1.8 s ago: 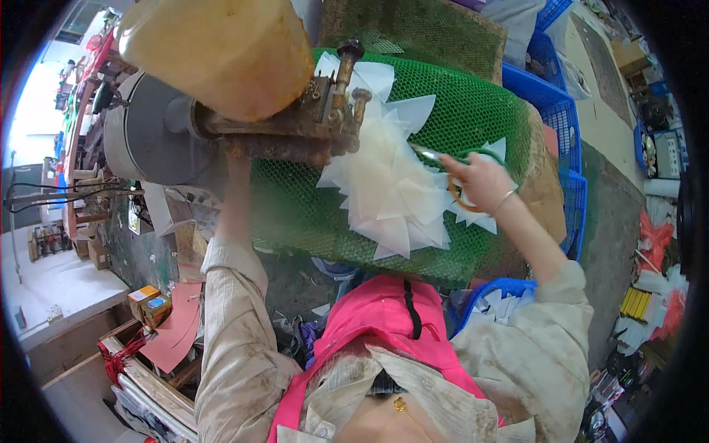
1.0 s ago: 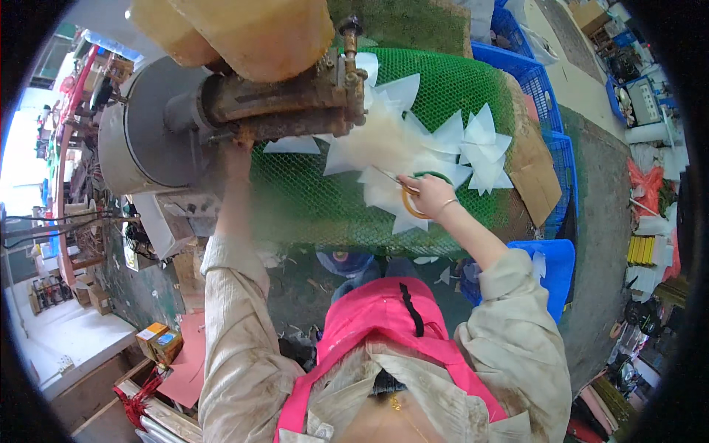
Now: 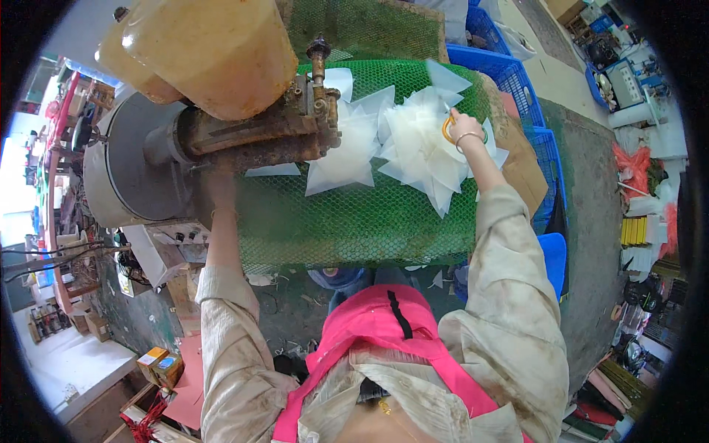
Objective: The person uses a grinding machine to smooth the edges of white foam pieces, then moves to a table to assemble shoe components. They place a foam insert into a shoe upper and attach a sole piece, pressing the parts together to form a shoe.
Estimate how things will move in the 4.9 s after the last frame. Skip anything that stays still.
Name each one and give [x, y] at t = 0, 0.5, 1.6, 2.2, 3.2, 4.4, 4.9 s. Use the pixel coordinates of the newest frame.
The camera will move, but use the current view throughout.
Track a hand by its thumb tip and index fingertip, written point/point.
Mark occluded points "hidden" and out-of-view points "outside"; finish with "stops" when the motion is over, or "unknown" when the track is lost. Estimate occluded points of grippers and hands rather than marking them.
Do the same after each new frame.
scissors with orange and green handles: [450, 125] [439, 127] [432, 125] [435, 137] [511, 213] [414, 171] [381, 209]
large pile of white triangular pieces: [424, 144] [419, 136] [419, 117] [417, 125] [422, 127] stops
small bunch of white triangular pieces: [493, 150] [493, 150] [493, 150] [493, 150] [499, 163] hidden hidden
left hand: [224, 172]/[220, 158] [215, 173]/[207, 162] [227, 169]/[219, 169] [230, 164]/[219, 161] [211, 172]/[197, 162] [229, 187]/[223, 175] [198, 241]/[198, 237]
right hand: [456, 124]/[451, 111] [443, 129]/[444, 119] [435, 126]/[433, 117] [436, 138]/[434, 127] [509, 210]/[512, 196] [414, 172]/[397, 157] [386, 223]/[366, 206]

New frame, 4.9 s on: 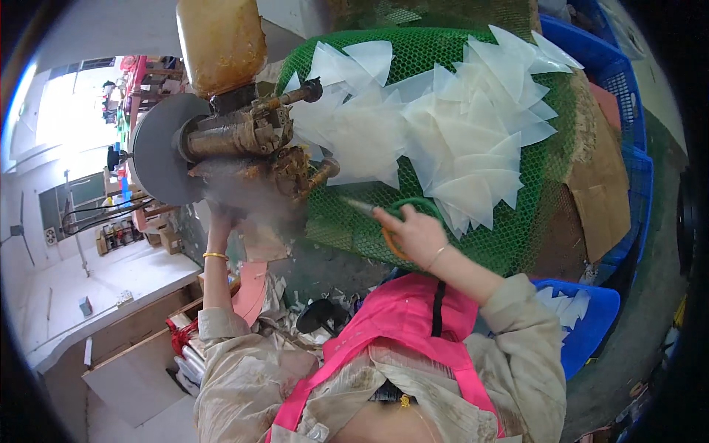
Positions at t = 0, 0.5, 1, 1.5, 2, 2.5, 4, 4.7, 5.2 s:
scissors with orange and green handles: [393, 219] [379, 226] [394, 229] stops
white curved triangular piece: [372, 59] [372, 59] [372, 59] [372, 59] [372, 59] [372, 59] [372, 59] [372, 59] [422, 68]
left hand: [233, 209]/[235, 204] [232, 213]/[231, 197] [230, 225]/[230, 213] [232, 228]/[229, 214] [240, 212]/[231, 200] [244, 226]/[241, 219] [243, 204]/[235, 195] [239, 200]/[233, 192] [240, 217]/[232, 206]
right hand: [400, 234]/[380, 212] [377, 246]/[375, 243] [330, 193]/[335, 164] [381, 133]/[387, 127] [459, 89]/[452, 60] [317, 108]/[310, 105] [564, 146]/[562, 134] [383, 90]/[380, 76] [333, 61]/[338, 50]

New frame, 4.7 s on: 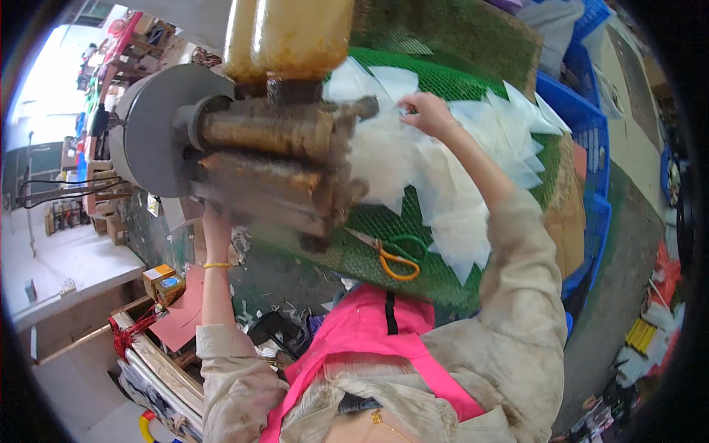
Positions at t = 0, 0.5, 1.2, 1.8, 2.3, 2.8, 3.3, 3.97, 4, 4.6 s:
stack of white triangular pieces: [382, 163] [382, 163] [382, 163] [382, 163] [382, 163] [382, 163] [382, 163] [520, 239] [494, 237] [416, 182]
white curved triangular piece: [397, 82] [441, 104] [499, 141] hidden hidden hidden hidden hidden hidden hidden
white curved triangular piece: hidden hidden [347, 111] [348, 109] [350, 108] [414, 83] [412, 91] stops
left hand: [226, 205]/[218, 195] [225, 224]/[217, 211] [227, 217]/[222, 209] [232, 214]/[220, 208] [226, 219]/[219, 205] [228, 214]/[219, 201] [230, 205]/[221, 198] [227, 197]/[224, 195] [227, 198]/[224, 196] [239, 194]/[228, 180]
right hand: [401, 120]/[400, 106] [347, 78]/[353, 67] [511, 153]/[516, 124] [348, 96]/[350, 88] [344, 99]/[348, 89] [384, 103]/[365, 84] [375, 140]/[380, 128] [560, 213]/[564, 218] [541, 213]/[544, 217] [401, 275]/[401, 267]

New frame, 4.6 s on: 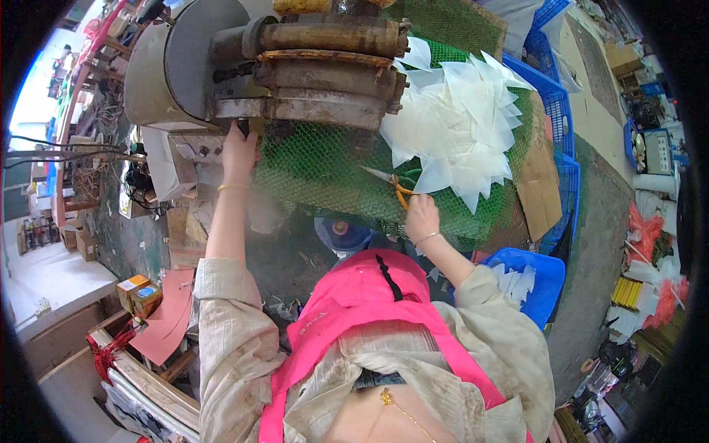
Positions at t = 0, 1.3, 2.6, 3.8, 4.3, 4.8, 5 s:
scissors with orange and green handles: [400, 185] [405, 223] [406, 220] [412, 192] [496, 170] [496, 202] [508, 212]
left hand: [253, 132]/[240, 122] [223, 127]/[211, 118] [306, 275]/[305, 259] [309, 272]/[306, 256] [314, 258]/[311, 242] [326, 268]/[321, 253] [321, 272]/[314, 258]
right hand: [414, 212]/[413, 204] [418, 242]/[415, 202] [412, 218]/[405, 203] [416, 192]/[410, 176] [497, 179]/[497, 158] [496, 211]/[494, 187] [509, 217]/[507, 192]

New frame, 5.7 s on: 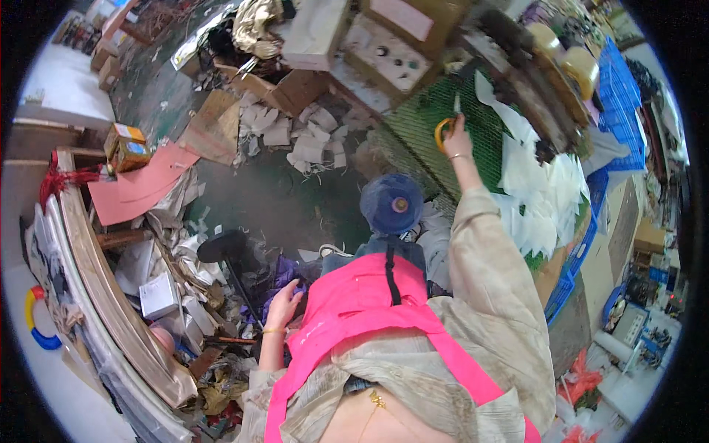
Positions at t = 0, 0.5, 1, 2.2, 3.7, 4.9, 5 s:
scissors with orange and green handles: [451, 128] [423, 110] [421, 111] [421, 111] hidden hidden hidden
left hand: [300, 293]/[296, 280] [260, 307]/[257, 295] [254, 277]/[250, 264] [262, 209]/[264, 190] [90, 78]/[90, 81] outside outside
right hand: [445, 131]/[461, 112] [434, 102]/[444, 100] [487, 113]/[493, 108] [522, 249]/[531, 257] [96, 74]/[102, 80] outside outside

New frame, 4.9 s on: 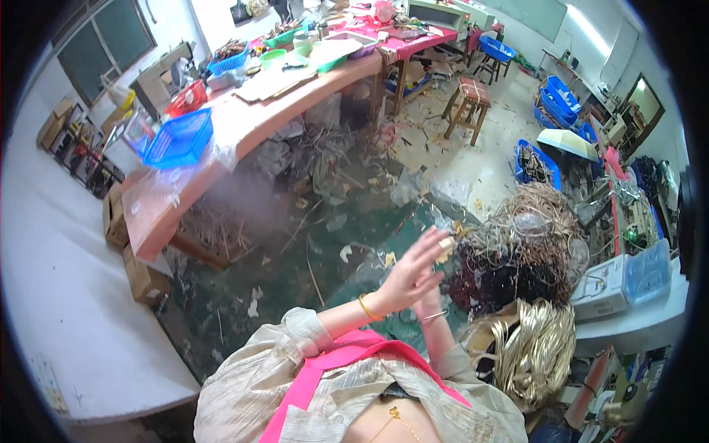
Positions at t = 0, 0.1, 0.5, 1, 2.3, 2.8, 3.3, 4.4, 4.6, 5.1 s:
left hand: [439, 274]/[451, 243] [435, 213]/[442, 180] [467, 112]/[470, 94] [540, 94]/[545, 86] [542, 46]/[543, 43] [524, 31]/[521, 28] [535, 43]/[535, 44] [515, 37]/[515, 38] [519, 38]/[519, 39] [510, 37]/[508, 38]
right hand: [431, 265]/[416, 252] [406, 223]/[384, 214] [440, 111]/[419, 110] [527, 100]/[519, 99] [538, 47]/[532, 48] [523, 44]/[522, 44] [545, 55]/[544, 56] [523, 43]/[522, 44] [522, 40]/[521, 41] [513, 35]/[511, 36]

